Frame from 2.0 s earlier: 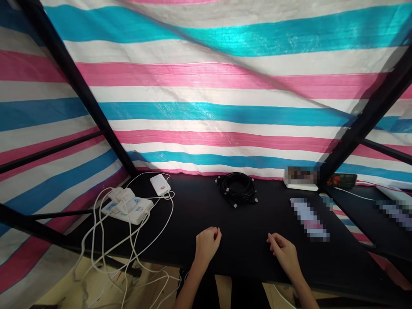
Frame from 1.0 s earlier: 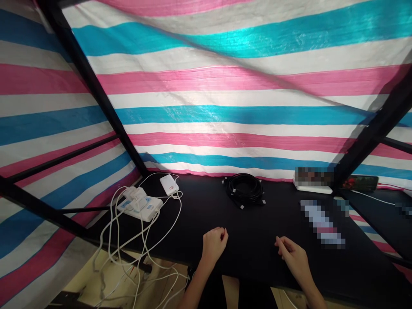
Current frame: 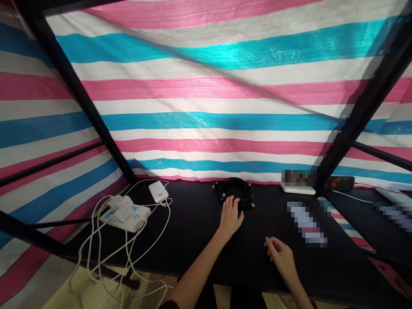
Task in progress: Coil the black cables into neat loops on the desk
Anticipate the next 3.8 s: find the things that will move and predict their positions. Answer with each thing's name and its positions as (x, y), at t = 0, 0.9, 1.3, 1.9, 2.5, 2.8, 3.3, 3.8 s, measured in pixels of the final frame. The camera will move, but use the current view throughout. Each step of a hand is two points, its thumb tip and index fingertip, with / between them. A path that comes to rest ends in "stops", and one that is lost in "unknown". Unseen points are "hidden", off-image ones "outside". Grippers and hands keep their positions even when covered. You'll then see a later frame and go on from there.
bundle of coiled black cables: (234, 191) (199, 196) (188, 192) (191, 197) stops
single black cable: hidden hidden hidden (181, 181) (177, 174) (165, 175) (187, 158) (237, 235)
left hand: (240, 212)/(239, 201) (203, 208)/(203, 202) (196, 201)/(194, 196) (185, 182)/(189, 186) (177, 167)/(180, 168) (157, 158)/(167, 160) (190, 160)/(198, 156) (245, 253)/(244, 257)

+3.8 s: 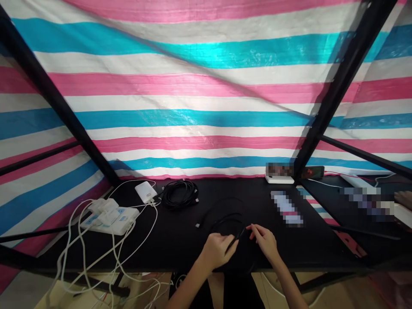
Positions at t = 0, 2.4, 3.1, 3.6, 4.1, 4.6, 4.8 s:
single black cable: (227, 225) (225, 228) (229, 225) (227, 223) (232, 224) (237, 182) (237, 178)
left hand: (234, 240)/(233, 244) (264, 244)/(261, 238) (232, 217)/(235, 224) (177, 212)/(182, 213) (193, 212)/(197, 220) (223, 187)/(228, 185) (225, 172)/(230, 173)
right hand: (251, 224)/(247, 231) (253, 231)/(248, 227) (251, 227)/(248, 227) (279, 222)/(283, 239) (296, 234)/(289, 236) (231, 195)/(227, 181) (230, 182)/(231, 170)

